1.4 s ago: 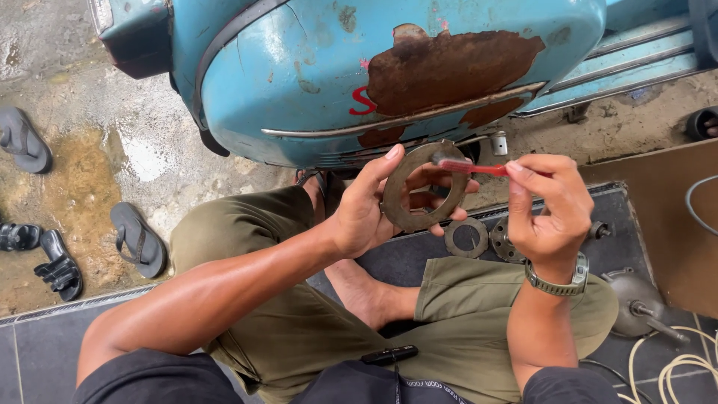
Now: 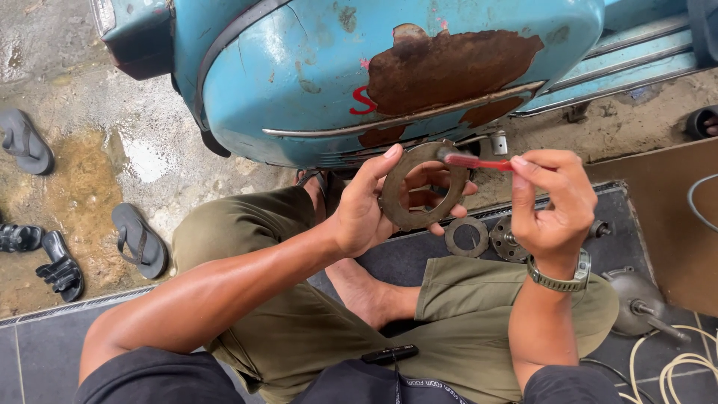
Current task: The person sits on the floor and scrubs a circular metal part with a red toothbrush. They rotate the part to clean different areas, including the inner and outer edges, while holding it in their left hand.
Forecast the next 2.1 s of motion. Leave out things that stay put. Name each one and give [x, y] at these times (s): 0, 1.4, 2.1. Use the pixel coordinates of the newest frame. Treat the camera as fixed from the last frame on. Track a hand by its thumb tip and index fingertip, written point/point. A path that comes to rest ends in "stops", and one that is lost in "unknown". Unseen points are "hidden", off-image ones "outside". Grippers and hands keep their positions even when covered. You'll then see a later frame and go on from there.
right hand: [515, 171]/[516, 162] [504, 177]/[503, 170] [510, 172]/[510, 166]

